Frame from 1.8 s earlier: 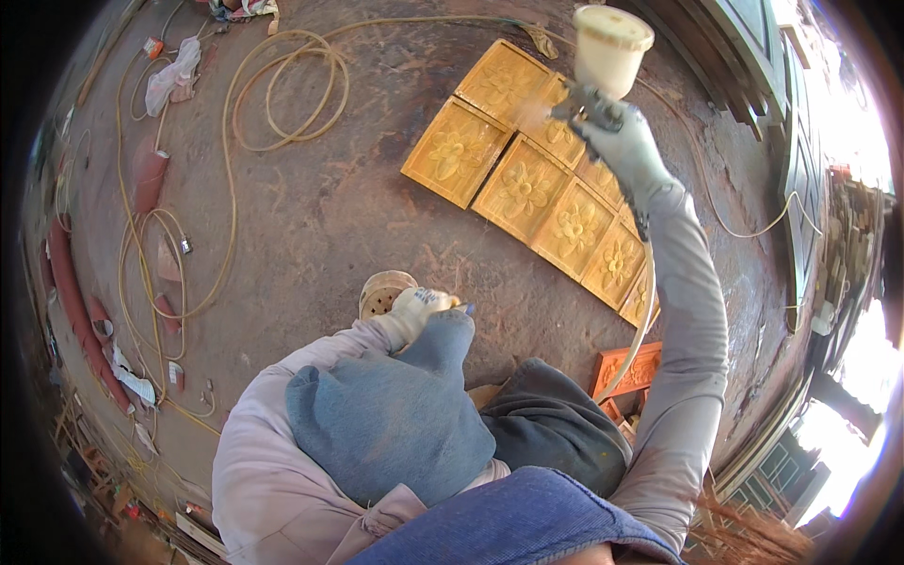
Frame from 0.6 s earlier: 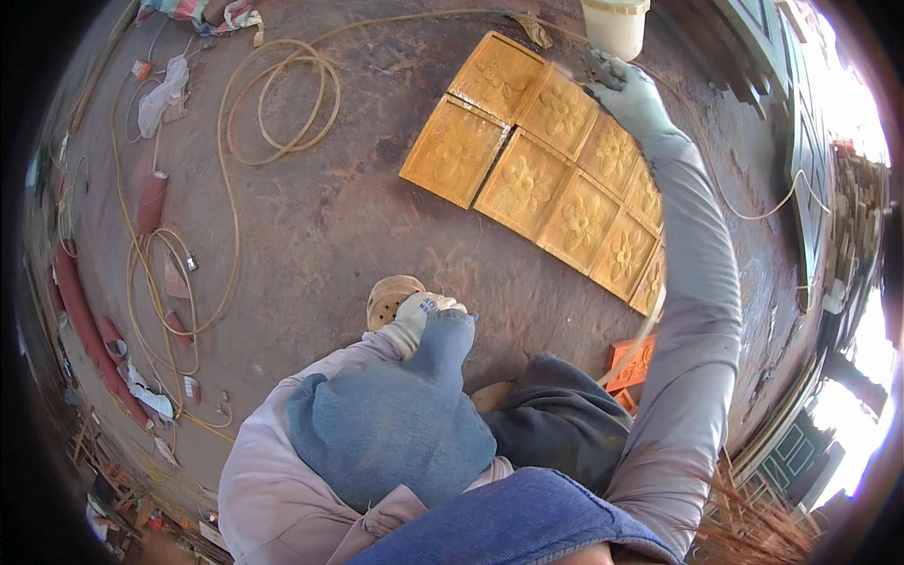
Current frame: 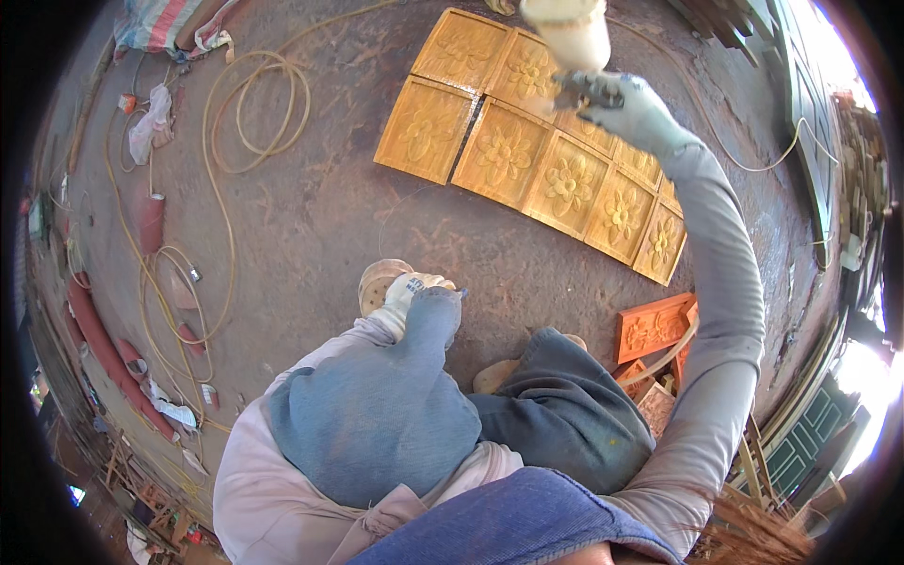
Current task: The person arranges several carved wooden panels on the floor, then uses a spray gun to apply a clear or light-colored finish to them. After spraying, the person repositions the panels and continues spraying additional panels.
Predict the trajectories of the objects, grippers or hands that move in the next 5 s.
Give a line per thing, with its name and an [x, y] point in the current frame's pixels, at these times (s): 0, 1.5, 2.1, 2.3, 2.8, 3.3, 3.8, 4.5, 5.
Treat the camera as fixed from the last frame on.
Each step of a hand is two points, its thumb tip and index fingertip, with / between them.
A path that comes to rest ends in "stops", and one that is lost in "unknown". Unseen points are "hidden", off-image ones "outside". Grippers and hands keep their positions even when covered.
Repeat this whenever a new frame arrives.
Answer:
spray gun with white cup: [586, 85] [638, 211] [645, 195] [681, 258] [683, 270] [712, 273] [661, 187] [707, 188] [714, 177]
left hand: [452, 304]/[445, 301] [439, 282]/[423, 281] [425, 277]/[411, 276] [432, 282]/[420, 279] [429, 280]/[418, 275] [425, 283]/[414, 278] [420, 282]/[410, 277] [423, 283]/[412, 279] [430, 285]/[420, 280]
right hand: [587, 116]/[587, 95] [629, 239]/[627, 219] [625, 208]/[622, 199] [668, 264]/[671, 253] [666, 273]/[672, 261] [691, 263]/[706, 254] [648, 197]/[647, 195] [692, 188]/[703, 180] [694, 172]/[705, 164]

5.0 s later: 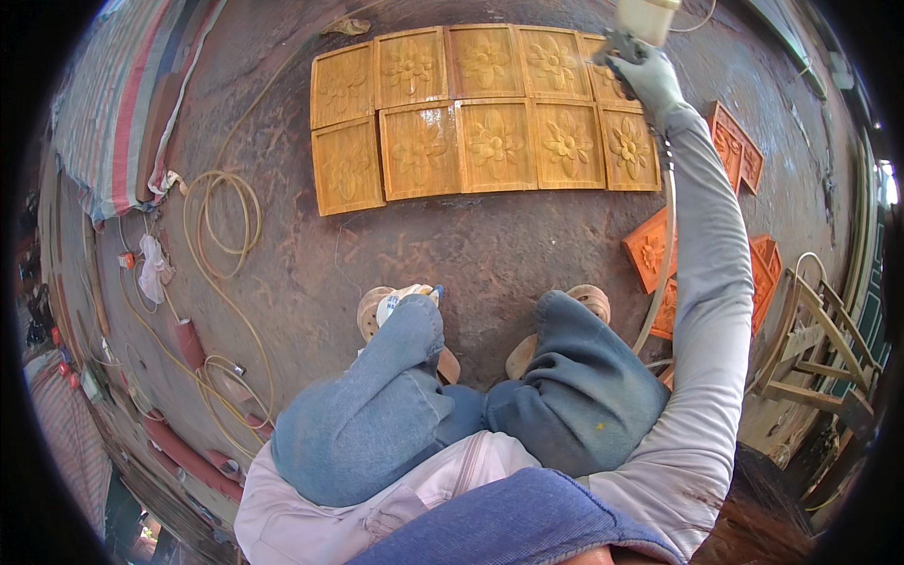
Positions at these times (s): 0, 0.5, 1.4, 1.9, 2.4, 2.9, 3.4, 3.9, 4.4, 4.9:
spray gun with white cup: [630, 48] [558, 37] [559, 72] [545, 81] [639, 58] [623, 33] outside [691, 53] [718, 189] [700, 205]
left hand: [429, 298]/[421, 297] [431, 283]/[423, 277] [511, 75]/[500, 102] [499, 84]/[493, 112] [433, 245]/[429, 244] unknown
right hand: [604, 57]/[615, 42] [543, 61]/[540, 50] [542, 94]/[538, 82] [531, 99]/[522, 81] [623, 70]/[628, 58] [596, 44]/[599, 35] [551, 13]/[556, 8] [667, 49]/[669, 49] [699, 191]/[700, 188] [676, 218]/[677, 208]

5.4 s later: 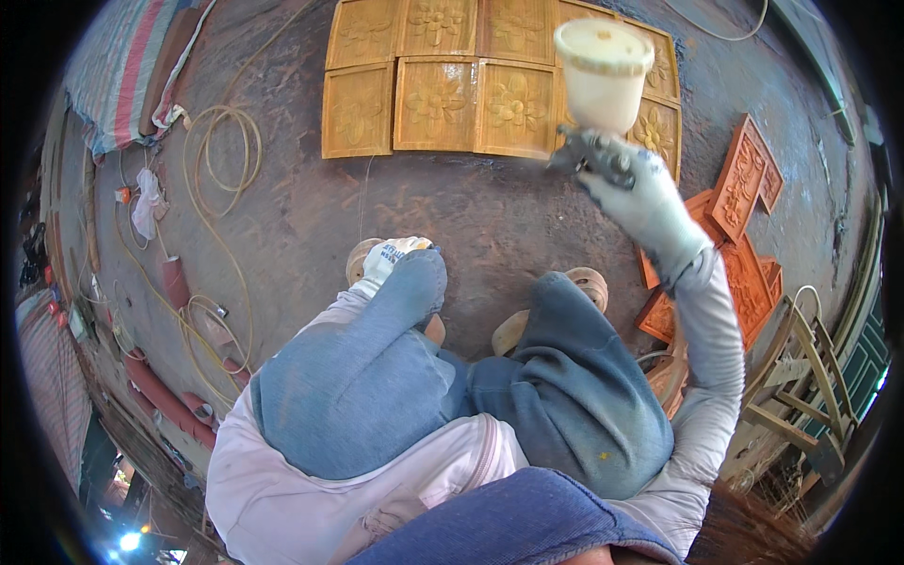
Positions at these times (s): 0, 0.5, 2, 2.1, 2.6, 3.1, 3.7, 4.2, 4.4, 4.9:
spray gun with white cup: [600, 145] [526, 78] outside outside outside [348, 90] [318, 59] [330, 6] outside outside
right hand: [588, 176]/[582, 137] [555, 109]/[555, 88] [455, 9]/outside outside outside [465, 117]/[465, 98] [384, 76]/[386, 51] [367, 25]/[371, 7] outside [371, 14]/[378, 8]

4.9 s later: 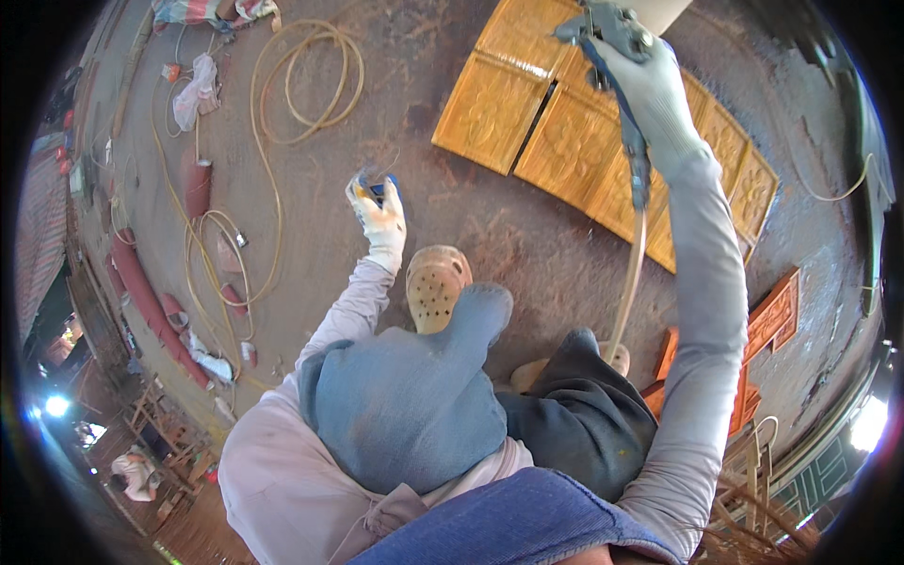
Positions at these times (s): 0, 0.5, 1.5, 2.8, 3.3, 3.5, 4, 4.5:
spray gun with white cup: [614, 28] [720, 286] [741, 388] [633, 376] [643, 390] stops
yellow flower-carved wooden panel: [490, 112] [490, 112] [490, 112] [485, 124] [449, 148] [463, 148] [535, 178] [535, 178]
yellow flower-carved wooden panel: [523, 35] [523, 35] [523, 35] [523, 35] [523, 35] [523, 35] [530, 27] outside
left hand: [390, 182]/[370, 172] [396, 146]/[376, 135] [423, 103]/[422, 100] [411, 77]/[423, 83] [375, 103]/[385, 101] [426, 125]/[408, 115] [513, 4]/[494, 16] outside
right hand: [591, 46]/[590, 37] [693, 295]/[712, 281] [728, 380]/[733, 371] [624, 394]/[636, 382] [635, 366]/[663, 338] [579, 324]/[597, 290] [559, 351]/[573, 321] [559, 354]/[575, 329]

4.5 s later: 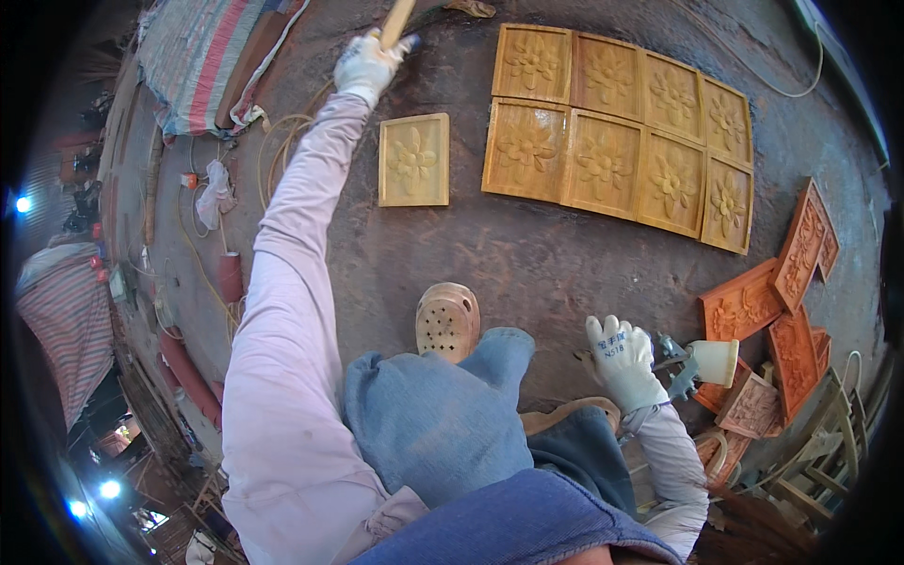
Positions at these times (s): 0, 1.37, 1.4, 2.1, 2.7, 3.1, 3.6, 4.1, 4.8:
yellow flower-carved wooden panel: [398, 20] [409, 67] stops
yellow flower-carved wooden panel: [525, 150] [491, 171] [488, 171] [507, 184] stops
yellow flower-carved wooden panel: [533, 64] [540, 67] [538, 68] [477, 49] [489, 58] stops
yellow flower-carved wooden panel: [600, 165] [600, 165] [600, 165] [600, 165] [606, 168] [590, 170] [596, 180] [561, 203] [561, 203]
yellow flower-carved wooden panel: [606, 76] [606, 76] [606, 76] [606, 76] [606, 76] [606, 76] [606, 76] [625, 82] [582, 49]
left hand: [419, 41]/[389, 41] [520, 60]/[512, 71] [519, 61]/[511, 71] [511, 22]/outside [591, 109]/[583, 112] [628, 102]/[618, 107] [609, 75]/[605, 82] [593, 55]/[595, 71] [568, 65]/[546, 56]
right hand: [586, 357]/[593, 324] [505, 225]/[540, 198] [508, 221]/[541, 195] [572, 192]/[579, 150] [570, 179]/[589, 168] [605, 197]/[629, 196] [610, 198]/[647, 191] [594, 123]/[616, 113] [604, 67]/[605, 70]

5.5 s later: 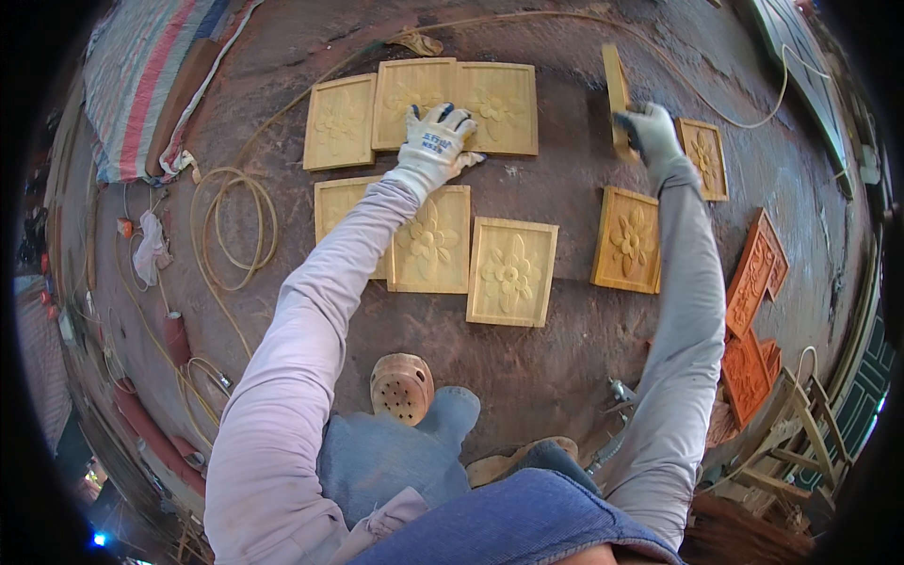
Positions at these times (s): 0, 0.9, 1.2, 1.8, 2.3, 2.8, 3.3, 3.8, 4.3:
yellow flower-carved wooden panel: [630, 240] [643, 234] [647, 220] [578, 314] stops
yellow flower-carved wooden panel: [619, 102] [573, 107] [577, 108] [567, 124] stops
yellow flower-carved wooden panel: [686, 270] [686, 270] [686, 270] [687, 251] [694, 214] [645, 151] [628, 144] stops
yellow flower-carved wooden panel: [703, 158] [703, 158] [703, 158] [703, 158] [703, 158] [703, 158] [710, 147] [708, 208] [669, 283]
left hand: [477, 160]/[471, 126] [504, 239]/[499, 202] [557, 153]/[566, 121] [545, 160]/[548, 138] [545, 186]/[549, 145] [540, 192]/[546, 150] [541, 193]/[545, 151] [542, 188]/[546, 147] [552, 360]/[589, 336]
right hand: [617, 114]/[625, 113] [648, 212]/[654, 201] [683, 219]/[672, 211] [638, 262]/[663, 249] [701, 200]/[699, 193] [688, 145]/[696, 151] [668, 146]/[685, 134] [705, 234]/[702, 221] [683, 265]/[699, 260]

